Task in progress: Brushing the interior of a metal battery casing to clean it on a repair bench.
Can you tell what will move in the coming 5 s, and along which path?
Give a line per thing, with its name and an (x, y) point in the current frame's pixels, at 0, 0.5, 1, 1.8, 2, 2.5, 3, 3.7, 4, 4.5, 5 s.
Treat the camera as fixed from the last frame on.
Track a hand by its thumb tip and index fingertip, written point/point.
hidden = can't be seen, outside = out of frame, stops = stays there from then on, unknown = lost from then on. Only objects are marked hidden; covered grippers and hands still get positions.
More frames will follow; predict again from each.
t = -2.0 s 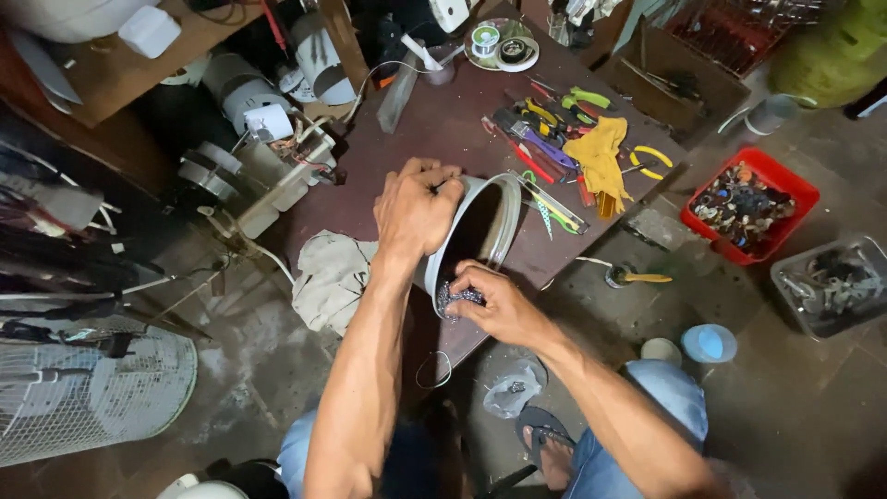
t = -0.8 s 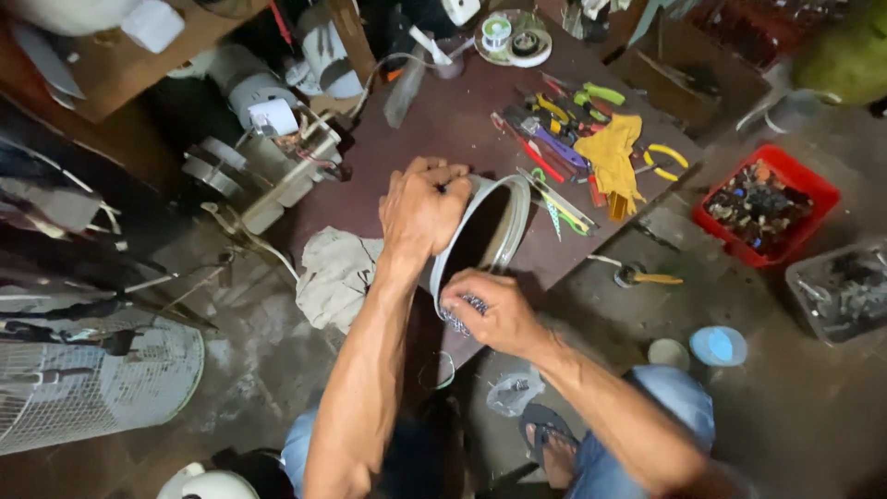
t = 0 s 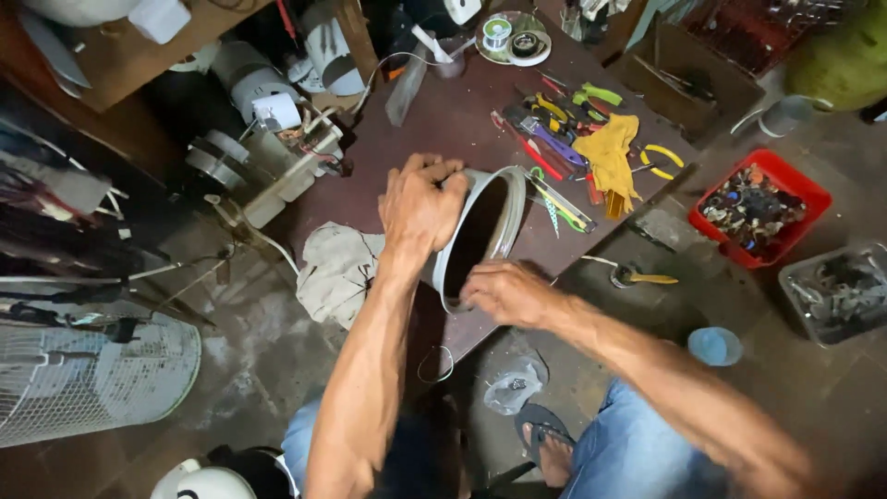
round metal pot-like casing: (474, 236) (475, 232) (475, 234) (445, 264) (442, 264) (438, 259) (440, 259) (446, 257) (448, 254) (450, 256) (447, 261)
steel wool scourer: (468, 299) hidden hidden hidden (491, 233) (492, 232) (486, 218) (487, 223) (487, 225) (487, 233) (478, 232)
left hand: (460, 177)/(461, 169) (466, 175)/(468, 166) (469, 171)/(468, 166) (478, 204)/(460, 200) (478, 192)/(457, 206) (479, 186)/(454, 203) (478, 182)/(455, 209) (454, 176)/(442, 204) (449, 175)/(440, 207) (449, 177)/(439, 207) (459, 184)/(451, 211)
right hand: (468, 298)/(468, 301) (496, 275)/(496, 267) (508, 267)/(493, 263) (476, 275)/(478, 271) (485, 223)/(486, 222) (490, 221)/(489, 220) (480, 197)/(479, 207) (473, 202)/(470, 215) (488, 202)/(485, 206) (494, 217)/(490, 218) (473, 205)/(472, 213)

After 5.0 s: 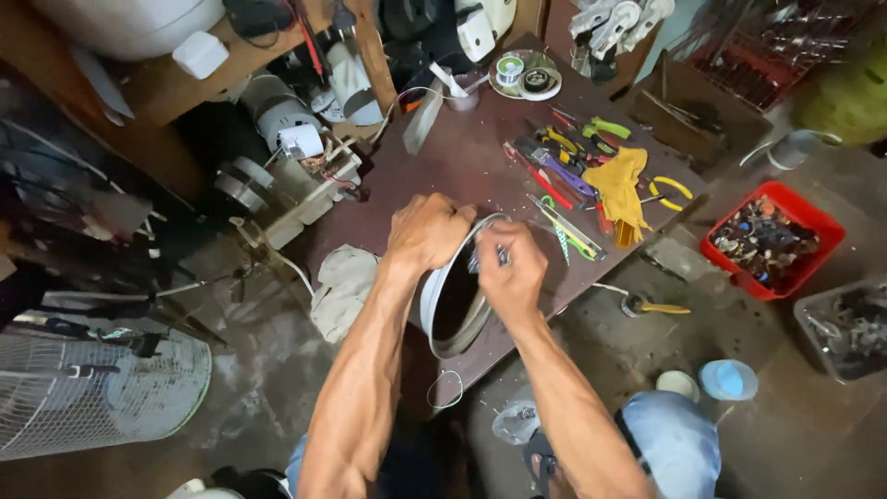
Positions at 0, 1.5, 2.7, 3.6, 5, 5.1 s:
round metal pot-like casing: (459, 284) (463, 287) (476, 273) (479, 272) (480, 287) (478, 293)
steel wool scourer: (489, 256) (466, 307) hidden hidden hidden hidden
left hand: (472, 211)/(464, 235) (454, 216)/(461, 247) (473, 257)/(486, 224) (471, 227)/(493, 221) (498, 210)/(482, 253) (497, 216)/(478, 260)
right hand: (486, 230)/(484, 239) (465, 273)/(485, 277) (479, 284)/(481, 286) (486, 277)/(492, 275) (482, 301)/(485, 301) (469, 297)/(471, 296)

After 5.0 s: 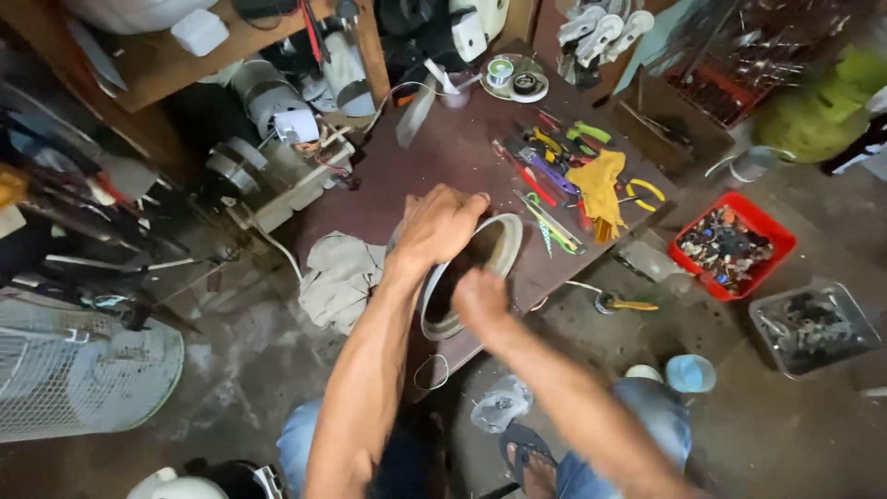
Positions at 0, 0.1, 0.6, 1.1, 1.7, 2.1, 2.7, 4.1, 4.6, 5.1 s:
left hand: (487, 200)/(470, 240) (486, 204)/(467, 246) (489, 200)/(478, 240) (491, 196)/(477, 238) (499, 201)/(482, 242) (491, 197)/(478, 236) (506, 196)/(486, 235) (486, 192)/(467, 213) (480, 198)/(479, 219) (483, 199)/(450, 217)
right hand: (464, 292)/(467, 292) (452, 288)/(454, 288) (466, 257)/(470, 259) (439, 283)/(445, 272) (491, 259)/(490, 257) (455, 309)/(459, 297) (490, 274)/(490, 271) outside/(758, 485) unknown

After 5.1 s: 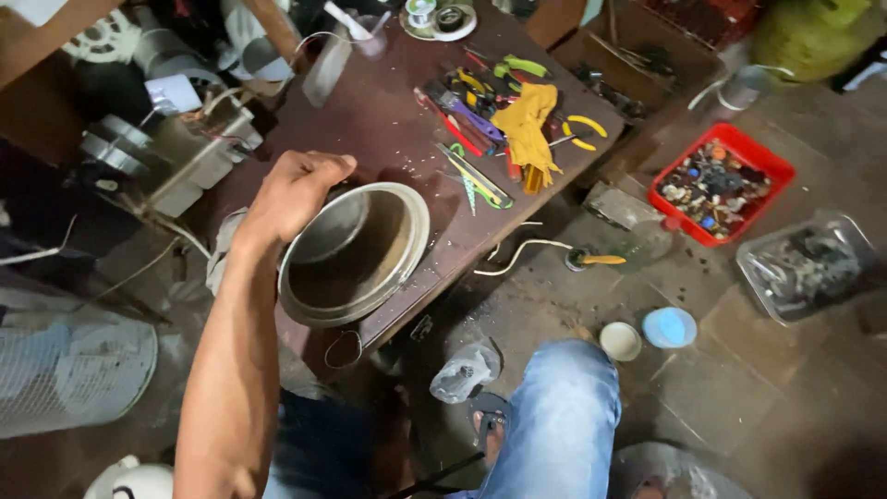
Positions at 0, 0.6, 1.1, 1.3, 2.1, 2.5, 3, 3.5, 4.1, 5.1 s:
left hand: (351, 163)/(307, 187) (345, 173)/(351, 170) (348, 170)/(351, 169) (350, 172)/(348, 187) (350, 172)/(348, 193) (345, 172)/(349, 168) (342, 165)/(344, 167) (349, 160)/(368, 164) (337, 141)/(358, 173) (355, 156)/(364, 178)
right hand: (631, 480)/(634, 470) outside outside outside outside outside outside outside outside outside

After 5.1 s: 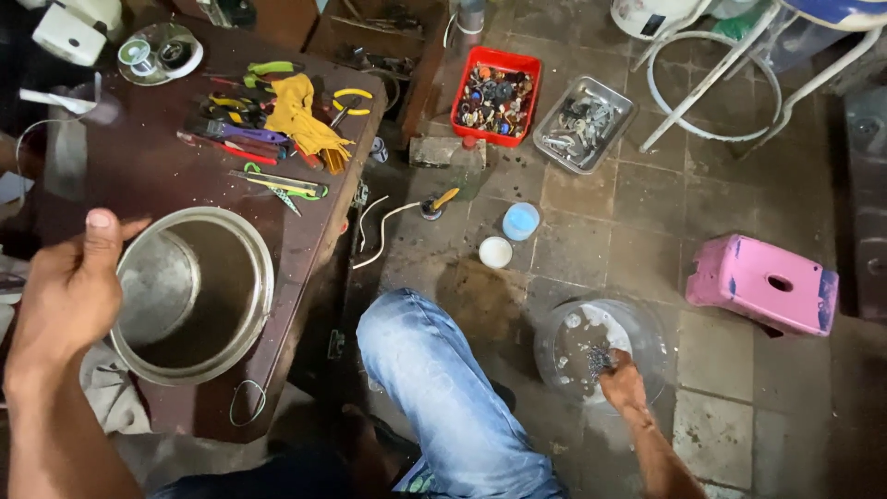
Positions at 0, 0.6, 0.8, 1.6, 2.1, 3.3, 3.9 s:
steel wool scourer: (601, 360) (606, 351) (608, 346) (621, 335) (599, 345) (510, 296) (502, 293)
left hand: (108, 209)/(146, 228) (108, 202)/(151, 224) (107, 202)/(150, 221) (95, 217)/(149, 230) (87, 228)/(148, 233) (132, 216)/(154, 221) (137, 214)/(160, 227)
right hand: (608, 370)/(611, 351) (608, 359)/(606, 346) (609, 354)/(606, 338) (620, 328)/(631, 315) (598, 352)/(603, 341) (520, 309)/(522, 287) (574, 323)/(578, 306)

